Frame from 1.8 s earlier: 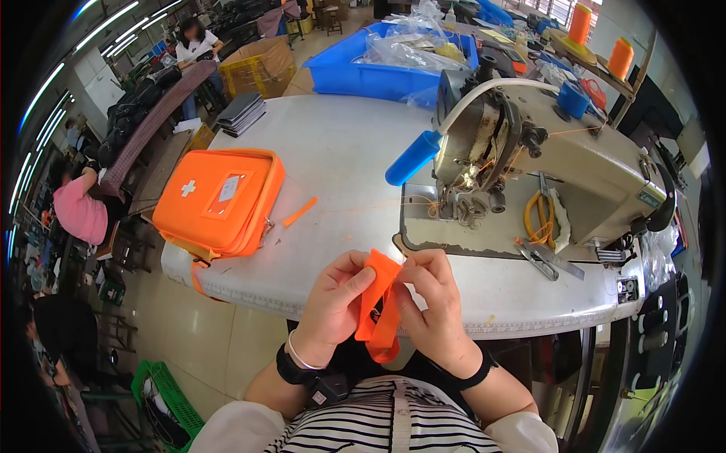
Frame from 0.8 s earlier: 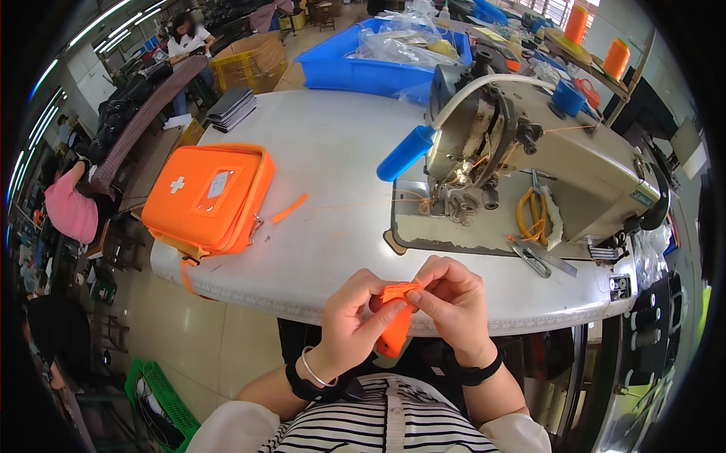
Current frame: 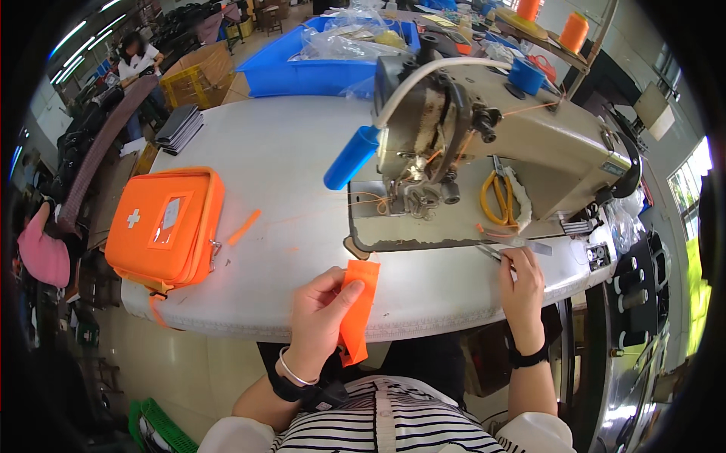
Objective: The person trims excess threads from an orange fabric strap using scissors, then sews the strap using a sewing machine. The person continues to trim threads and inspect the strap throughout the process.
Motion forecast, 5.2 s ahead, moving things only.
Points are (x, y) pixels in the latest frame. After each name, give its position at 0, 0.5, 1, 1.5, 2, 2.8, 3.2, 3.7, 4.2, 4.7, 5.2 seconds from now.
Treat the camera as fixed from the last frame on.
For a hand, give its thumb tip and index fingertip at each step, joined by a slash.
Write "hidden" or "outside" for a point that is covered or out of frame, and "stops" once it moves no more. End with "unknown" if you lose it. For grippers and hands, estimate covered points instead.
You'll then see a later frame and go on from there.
metal thread snips: (497, 256) (384, 284) (384, 284) (383, 283) (379, 282) (375, 281) stops
left hand: (359, 284)/(363, 286) (349, 281)/(354, 271) (349, 282)/(350, 267) unknown
right hand: (505, 261)/(504, 255) (382, 296)/(388, 266) (381, 297)/(388, 269) (380, 296)/(388, 269) (377, 294)/(383, 270) (372, 294)/(374, 271) (374, 292)/(378, 269) (371, 291)/(373, 272) (373, 293)/(375, 269) (374, 292)/(378, 268) (371, 294)/(373, 271)

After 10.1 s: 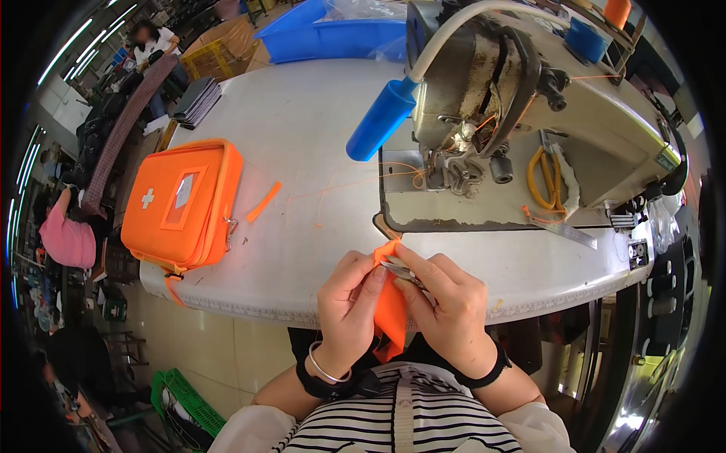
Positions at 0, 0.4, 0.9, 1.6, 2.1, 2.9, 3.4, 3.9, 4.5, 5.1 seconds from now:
metal thread snips: (405, 274) (405, 273) (404, 273) (406, 275) (407, 276) (411, 278) (419, 269) (406, 273) (407, 270) (412, 269)

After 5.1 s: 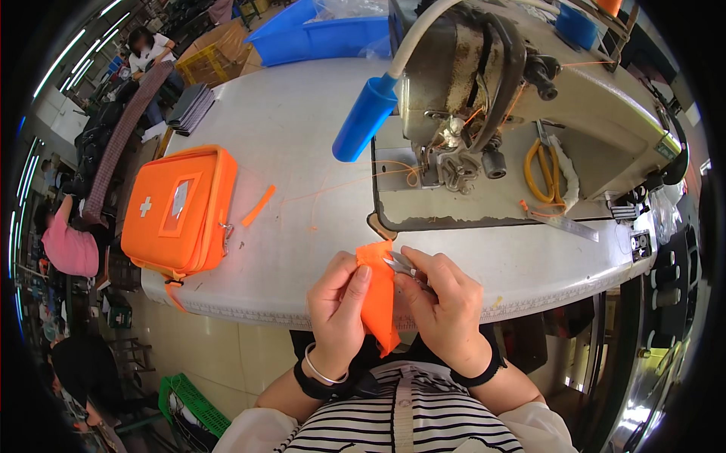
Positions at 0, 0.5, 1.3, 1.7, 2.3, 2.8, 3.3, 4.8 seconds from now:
metal thread snips: (407, 268) (405, 270) (410, 267) (409, 266) (408, 265) (417, 264) (462, 234) (387, 285)
left hand: (366, 267)/(375, 267) (367, 268)/(376, 270) (362, 271)/(376, 256) (357, 273)/(370, 255) (357, 265)/(371, 269) (368, 271)/(380, 254) (369, 280)/(378, 272) (374, 288)/(373, 266)
right hand: (401, 276)/(409, 252) (402, 275)/(406, 254) (405, 274)/(411, 252) (447, 248)/(453, 228) (401, 275)/(414, 247) (404, 269)/(418, 246) (440, 248)/(439, 235) (396, 293)/(381, 261)

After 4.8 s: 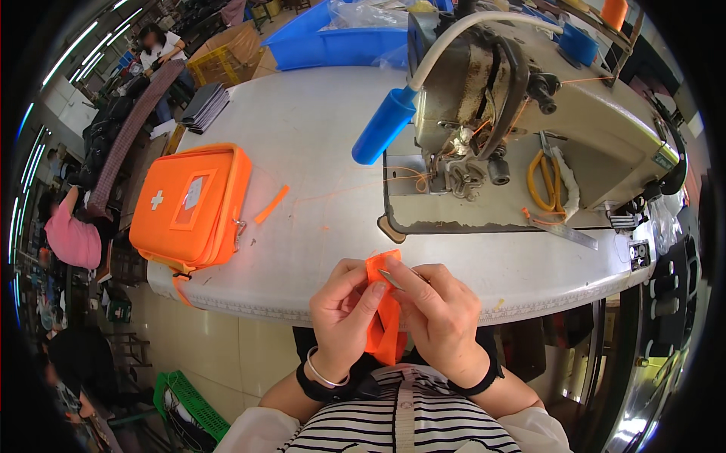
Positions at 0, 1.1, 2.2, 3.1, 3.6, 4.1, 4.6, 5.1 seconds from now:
metal thread snips: (395, 283) (426, 296) (432, 298) (447, 299) (426, 302) (436, 295) (461, 284) (449, 279)
left hand: (382, 286)/(382, 265) (393, 293)/(397, 275) (382, 285)/(389, 276) (372, 281)/(380, 270) (382, 284)/(391, 271) (390, 286)/(399, 269) (391, 288)/(403, 271) (388, 286)/(397, 266)
right hand: (403, 292)/(391, 260) (414, 291)/(412, 265) (395, 311)/(394, 295) (414, 306)/(419, 302) (400, 295)/(408, 280) (411, 298)/(408, 277) (414, 301)/(430, 284) (416, 285)/(431, 252)

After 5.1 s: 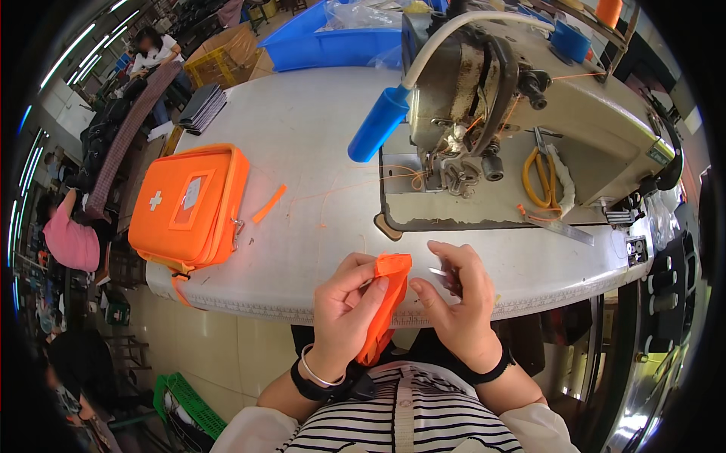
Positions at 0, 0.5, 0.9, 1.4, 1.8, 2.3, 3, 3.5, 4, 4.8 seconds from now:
orange fabric strap: (387, 306) (387, 307) (394, 307) (411, 296) (404, 288) (408, 292) (407, 303) (413, 312) (403, 308) (393, 312)
metal thread snips: (446, 275) (434, 299) (427, 295) (457, 267) (451, 247) (448, 238) (458, 256) (472, 243) (464, 255) (476, 263)
left hand: (385, 283)/(394, 263) (389, 284)/(398, 264) (388, 284)/(394, 254) (406, 291)/(402, 261) (405, 273)/(394, 239) (401, 290)/(411, 257) (408, 300)/(411, 272) (388, 286)/(394, 248) (380, 277)/(390, 262) (359, 266)/(362, 261)
right hand: (413, 282)/(427, 248) (413, 287)/(415, 270) (398, 294)/(402, 263) (425, 274)/(414, 264) (426, 254)/(412, 249) (414, 256)/(408, 242) (415, 270)/(430, 265) (429, 260)/(435, 255) (417, 270)/(424, 266) (433, 272)/(441, 267)

